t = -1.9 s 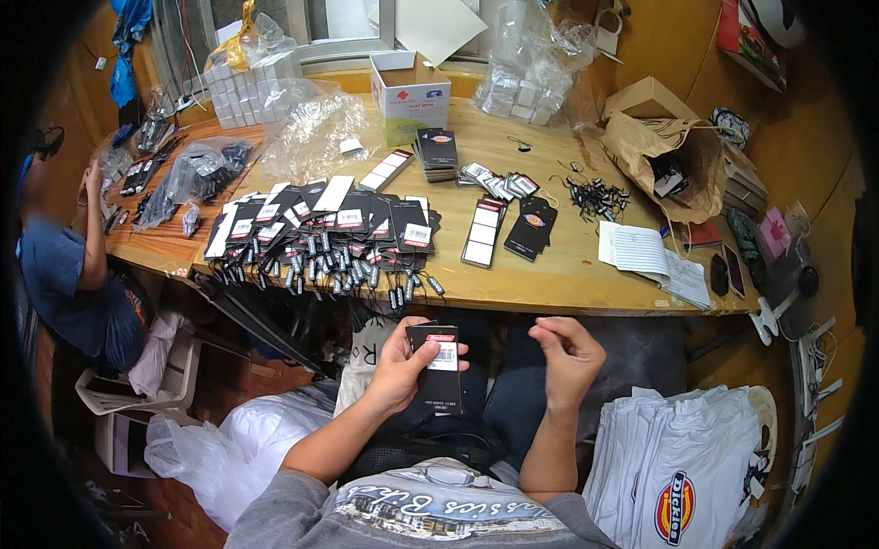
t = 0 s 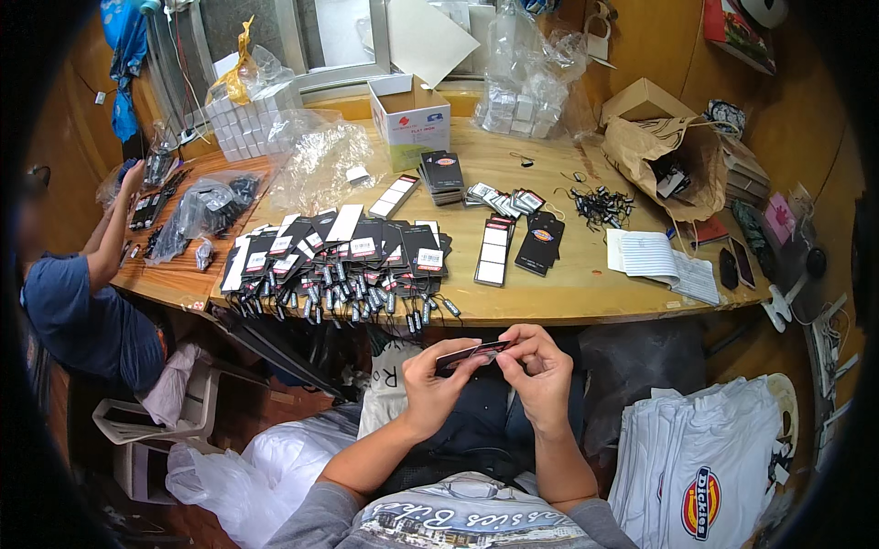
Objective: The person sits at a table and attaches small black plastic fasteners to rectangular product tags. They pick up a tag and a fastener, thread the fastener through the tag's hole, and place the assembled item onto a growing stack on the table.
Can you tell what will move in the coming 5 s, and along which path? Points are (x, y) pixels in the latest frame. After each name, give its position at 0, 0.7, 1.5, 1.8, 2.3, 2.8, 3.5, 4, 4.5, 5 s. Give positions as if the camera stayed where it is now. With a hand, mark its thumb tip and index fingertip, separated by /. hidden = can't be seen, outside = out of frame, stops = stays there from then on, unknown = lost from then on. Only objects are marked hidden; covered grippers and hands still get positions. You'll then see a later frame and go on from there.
black hang tag bundle with barcode: (470, 354) (482, 357) (496, 366) (507, 368) (490, 368) (499, 373) (477, 388) (492, 403) (464, 416) (490, 385)
black string fastener: (505, 346) (514, 349) (490, 383) hidden hidden hidden hidden (490, 381) (494, 375) (498, 370)
left hand: (481, 357)/(473, 342) (471, 369)/(480, 339) (479, 382)/(489, 359) (474, 387)/(497, 365) (472, 371)/(475, 364) (481, 381)/(489, 374) (465, 355)/(469, 356) (395, 325)/(401, 323) (422, 334)/(433, 330) (462, 377)/(461, 353)
right hand: (499, 358)/(506, 355) (508, 357)/(519, 353) (505, 370)/(516, 368) (508, 372)/(518, 369) (495, 376)/(510, 373) (498, 380)/(513, 375) (493, 391)/(496, 371) (505, 376)/(499, 369) (459, 389)/(443, 388) (511, 359)/(509, 354)

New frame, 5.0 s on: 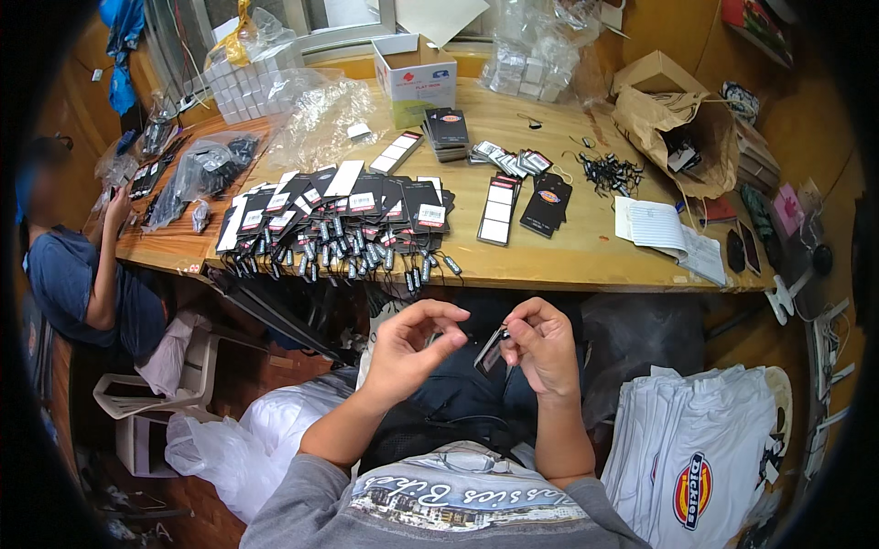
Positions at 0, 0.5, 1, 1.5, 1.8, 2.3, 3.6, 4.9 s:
black hang tag bundle with barcode: (490, 350) (473, 376) (479, 378) (473, 401) (422, 212) hidden (407, 201) (407, 201)
black string fastener: (500, 334) (505, 340) (499, 352) (507, 337) (462, 242) hidden hidden hidden
black Dickies hang tag: (547, 206) (547, 206) (547, 206) (547, 206) (547, 206) (549, 209) (501, 182) (492, 207)
white and red label tag: (497, 211) (497, 211) (497, 211) (497, 211) (497, 211) (500, 211) (497, 212) (494, 232)
left hand: (461, 339)/(462, 314) (490, 345)/(478, 317) (498, 349)/(485, 311) (474, 397)/(491, 377) (396, 221)/(408, 206) (491, 220)/(492, 165) (493, 167)/(493, 166) (481, 186)/(484, 182)
right hand: (514, 322)/(512, 317) (522, 335)/(515, 328) (508, 347)/(509, 339) (519, 332)/(525, 322) (476, 260)/(486, 252) (548, 215)/(562, 175) (511, 141)/(511, 137) (523, 166)/(524, 164)

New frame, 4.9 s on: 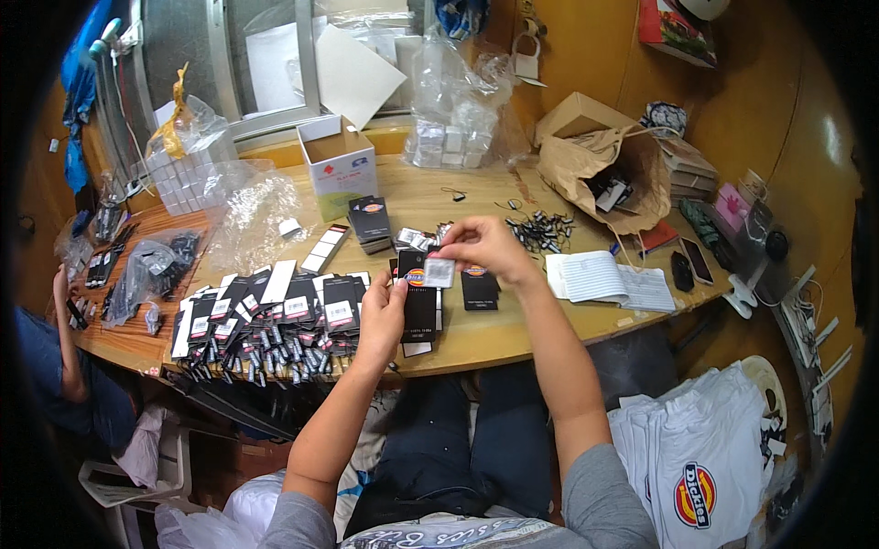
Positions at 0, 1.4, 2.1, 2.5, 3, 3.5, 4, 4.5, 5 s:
black Dickies hang tag: (418, 296) (429, 374) (444, 383) (434, 390) (437, 387) (478, 349) (475, 429) (451, 443) (430, 452)
white and red label tag: (416, 329) (416, 394) (428, 404) (418, 408) (419, 409) (456, 372) (454, 446) (431, 461) (414, 470)
small barcode tag: (438, 272) (430, 362) (445, 375) (435, 381) (436, 382) (477, 346) (480, 428) (459, 435) (436, 448)
black string fastener: hidden hidden (530, 255) (529, 223) (535, 199) (522, 246) (508, 388) (529, 402) (546, 415)
left hand: (404, 278)/(408, 272) (429, 362)/(429, 345) (441, 375)/(445, 358) (431, 380)/(433, 362) (432, 383)/(434, 364) (471, 347)/(473, 310) (476, 427)/(484, 414) (453, 433)/(463, 418) (435, 447)/(441, 433)
right hand: (443, 252)/(444, 248) (507, 341)/(529, 310) (529, 261)/(537, 256) (528, 220)/(528, 213) (543, 197)/(538, 179) (532, 231)/(516, 216) (596, 309)/(590, 294) (473, 427)/(455, 408) (540, 395)/(541, 391)

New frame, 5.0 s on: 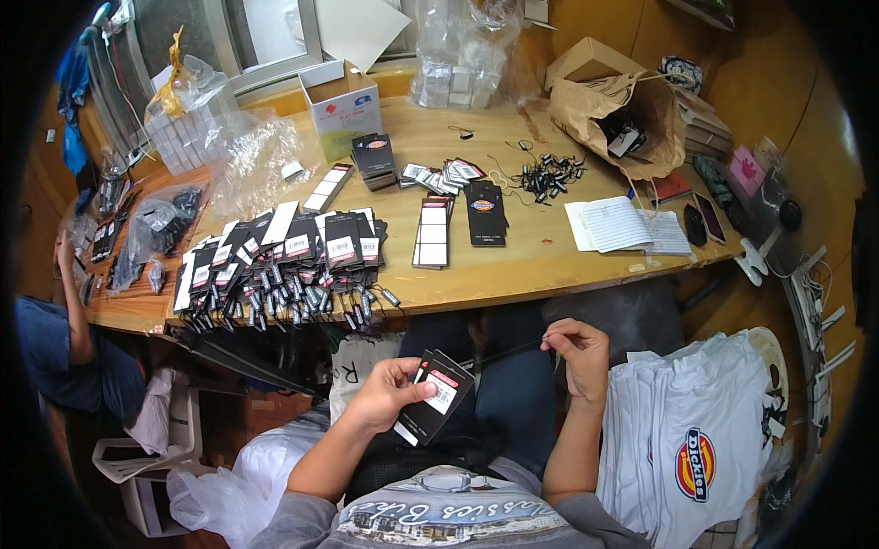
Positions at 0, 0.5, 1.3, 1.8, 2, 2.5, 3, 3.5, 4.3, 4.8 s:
black Dickies hang tag: (434, 395) (434, 370) (449, 344) (450, 346) (453, 351) (453, 348) (461, 346) (465, 361) (464, 361) (446, 382)
white and red label tag: (416, 414) (422, 394) hidden hidden hidden hidden hidden hidden hidden hidden
small barcode tag: (439, 391) (435, 361) (453, 348) hidden hidden hidden (464, 353) hidden hidden hidden
black string fastener: (555, 360) (528, 356) (477, 348) (475, 344) (474, 342) hidden hidden hidden hidden hidden
left hand: (438, 390)/(445, 375) (435, 359)/(436, 345) (452, 351)/(445, 332) (445, 354)/(453, 337) (444, 355)/(454, 340) (445, 354)/(459, 332) (435, 357)/(450, 335) (438, 372)/(467, 348) (443, 366)/(455, 356) (446, 367)/(453, 361)
right hand: (549, 337)/(550, 334) (560, 320)/(553, 314) (477, 350)/(476, 351) (475, 352)/(478, 346) (481, 348)/(488, 342) (473, 344)/(477, 336) (477, 354)/(485, 346) (479, 357)/(485, 347) (472, 366)/(481, 359) (458, 373)/(472, 364)

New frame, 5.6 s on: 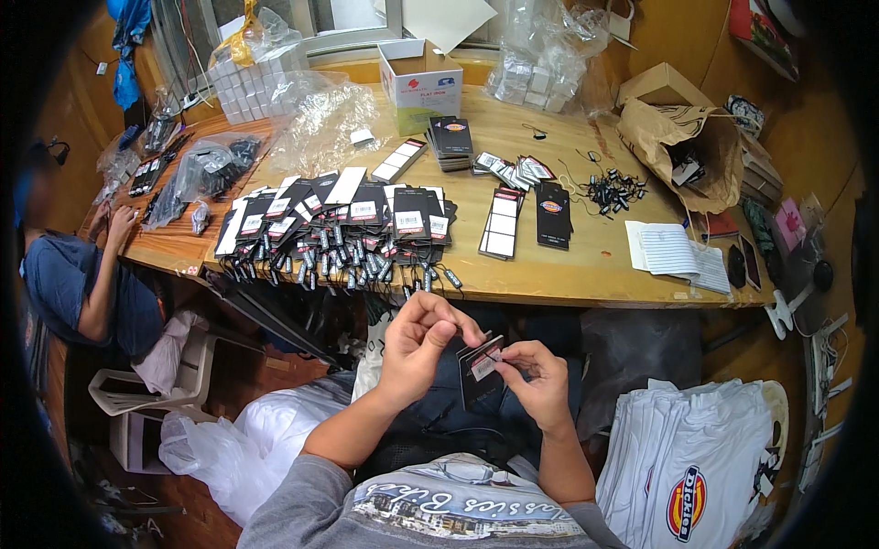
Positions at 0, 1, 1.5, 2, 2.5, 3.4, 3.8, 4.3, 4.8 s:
black Dickies hang tag: (481, 371) (480, 372) (479, 401) (475, 396) (494, 383) (450, 435) (389, 204) (396, 206) (404, 208)
white and red label tag: hidden hidden (475, 404) (468, 398) (488, 384) (441, 422) hidden hidden hidden
black string fastener: (494, 355) (522, 359) (522, 358) (524, 362) (528, 371) (526, 391) hidden hidden hidden
left hand: (451, 324)/(449, 320) (500, 361)/(502, 338) (506, 361)/(507, 337) (505, 367)/(509, 339) (518, 372)/(524, 340) (478, 409)/(495, 397) (375, 218)/(376, 211) (486, 217)/(486, 183) (498, 232)/(495, 187)
right hand: (497, 366)/(505, 353) (538, 358)/(533, 350) (538, 352)/(535, 351) (533, 351)/(529, 353) (539, 352)/(540, 362) (537, 386)/(540, 376) (436, 329)/(432, 318) (572, 222)/(574, 208) (554, 234)/(551, 192)

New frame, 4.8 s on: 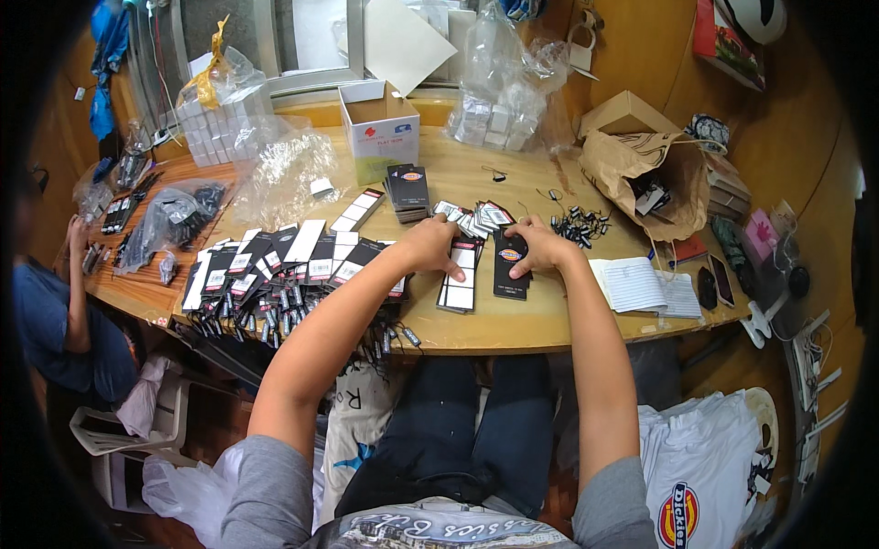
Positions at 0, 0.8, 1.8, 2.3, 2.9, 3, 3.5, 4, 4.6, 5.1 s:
black Dickies hang tag: (511, 264) (501, 253) (509, 327) (539, 371) (499, 409) (488, 412) (450, 430) (477, 432) (452, 391) (449, 390)
white and red label tag: (459, 276) (501, 285) (509, 362) (545, 397) (524, 441) (514, 444) (471, 435) (479, 456) (449, 392) (442, 393)
black string fastener: hidden hidden (588, 209) (547, 283) (457, 358) (450, 364) (424, 393) (450, 392) (479, 431) (479, 392)
left hand: (458, 281)/(455, 234) (493, 223)/(491, 231) (499, 301)/(511, 299) (520, 342)/(532, 343) (474, 387)/(493, 381) (463, 393)/(487, 388) (433, 423)/(446, 418) (458, 412)/(467, 416) (450, 395)/(430, 398) (445, 393)/(431, 393)
right hand: (517, 278)/(512, 235) (509, 218)/(513, 209) (600, 173)/(595, 178) (580, 214)/(571, 216) (484, 398)/(475, 384) (484, 402)/(478, 391) (516, 411)/(514, 406) (578, 387)/(572, 376) (481, 409)/(489, 398) (484, 394)/(489, 388)

